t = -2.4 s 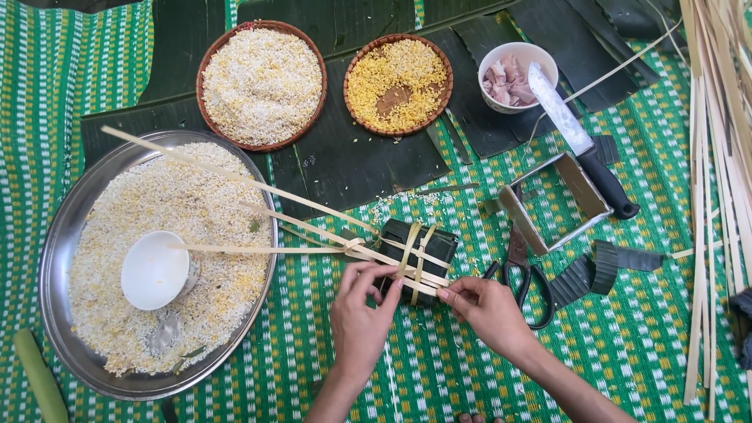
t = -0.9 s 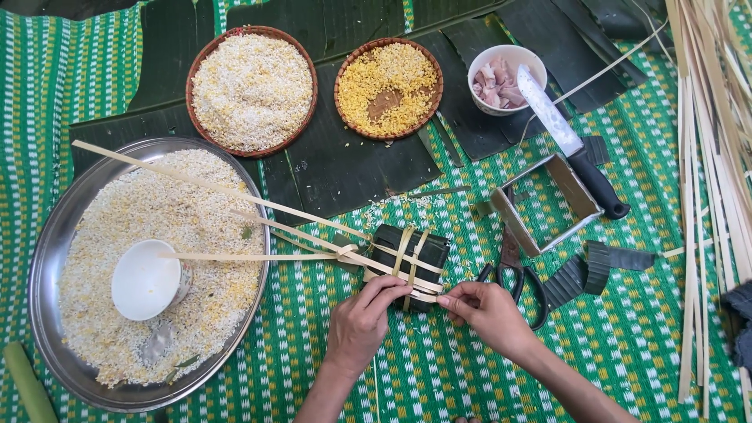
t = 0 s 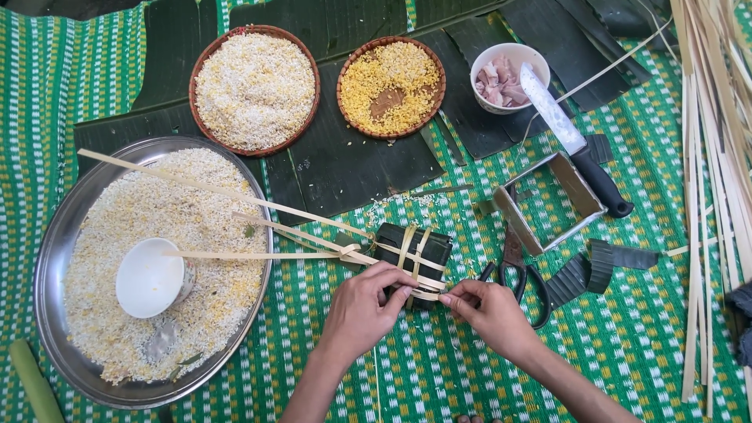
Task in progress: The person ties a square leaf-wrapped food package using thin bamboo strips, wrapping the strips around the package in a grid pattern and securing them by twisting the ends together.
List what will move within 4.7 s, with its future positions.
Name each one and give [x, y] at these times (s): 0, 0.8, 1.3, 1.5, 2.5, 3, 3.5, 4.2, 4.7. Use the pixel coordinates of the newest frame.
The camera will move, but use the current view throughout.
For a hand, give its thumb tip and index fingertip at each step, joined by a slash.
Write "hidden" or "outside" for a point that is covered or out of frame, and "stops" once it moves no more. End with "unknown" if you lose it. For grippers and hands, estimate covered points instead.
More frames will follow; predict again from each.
right hand: [441, 299]/[443, 307] [429, 301]/[429, 304] [425, 304]/[421, 287] [426, 301]/[422, 288] [426, 294]/[423, 279] [423, 301]/[423, 296] [418, 297]/[423, 301] stops

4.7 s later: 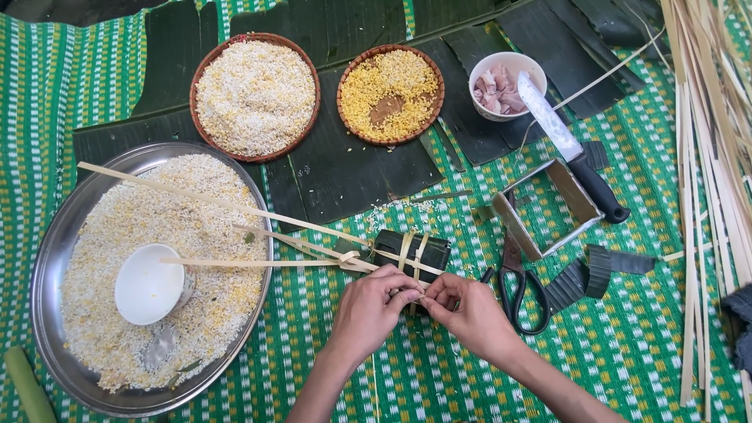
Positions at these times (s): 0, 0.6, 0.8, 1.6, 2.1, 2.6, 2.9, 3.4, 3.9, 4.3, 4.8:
square leaf-wrapped package tied with bamboo strips: [410, 268] [387, 263] [387, 253] [381, 263] [416, 283] stops
left hand: [420, 292]/[420, 292] [550, 303]/[558, 212] [543, 300]/[543, 192] outside/[439, 141] [380, 327]/[388, 299] [382, 335]/[410, 293] [367, 344]/[410, 289] [365, 349]/[413, 291] [385, 349]/[422, 306] [373, 354]/[424, 306] [407, 333]/[421, 297]
right hand: [422, 302]/[425, 307] [438, 306]/[451, 304] [429, 306]/[440, 305] [432, 316]/[429, 318] [428, 314]/[426, 315] [427, 309]/[430, 310] [434, 301]/[435, 314] [429, 310]/[435, 326] [435, 312]/[443, 326] [438, 314]/[444, 324] [445, 317]/[444, 316]

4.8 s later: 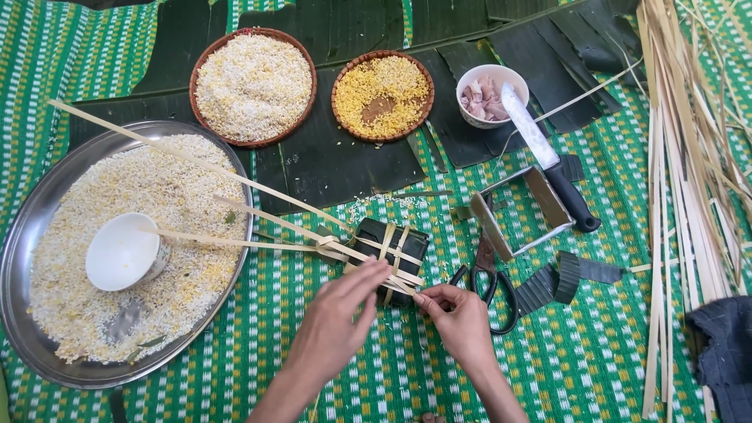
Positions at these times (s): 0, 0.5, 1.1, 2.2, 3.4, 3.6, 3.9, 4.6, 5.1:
black-handled scissors: [486, 275] [486, 275] [486, 275] [494, 293] [460, 355] [450, 359] [424, 346] [399, 327] [404, 332]
left hand: [374, 304]/[391, 269] [354, 294]/[347, 267] [350, 292]/[346, 259] [335, 249]/[348, 240] [352, 281]/[357, 256] [362, 282]/[366, 257] [351, 272]/[357, 258] [339, 285]/[341, 268] [347, 295]/[347, 275]
right hand: [415, 298]/[414, 298] [415, 299]/[417, 299] [418, 286]/[410, 276] [488, 318]/[512, 328] [460, 384]/[483, 384] [447, 386]/[468, 376] [419, 370]/[449, 364] [392, 351]/[428, 344] [398, 354]/[430, 356]

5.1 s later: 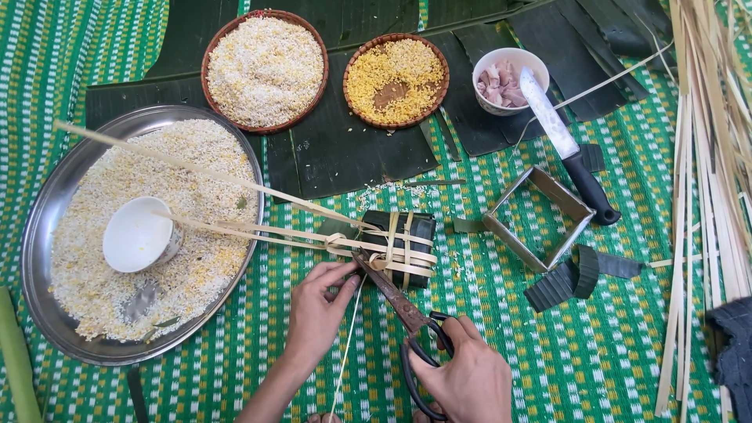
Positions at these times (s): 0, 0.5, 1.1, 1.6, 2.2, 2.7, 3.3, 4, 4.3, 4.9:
black-handled scissors: [414, 321] [452, 348] [532, 381] stops
left hand: [357, 283]/[357, 263] [354, 268]/[355, 249] [369, 276]/[371, 256] [374, 277]/[374, 255] [378, 279]/[384, 273] [375, 288]/[378, 274] [366, 289]/[374, 275] [377, 290]/[394, 270] [367, 290]/[394, 266] [373, 273]/[376, 251]
right hand: [406, 343]/[439, 346] [441, 372]/[474, 365] [445, 319]/[452, 300] [416, 258]/[413, 258] [460, 239]/[458, 243] [469, 236]/[462, 243] [473, 245]/[463, 246] [466, 244]/[458, 253] [462, 243]/[456, 255] [457, 247]/[449, 255]

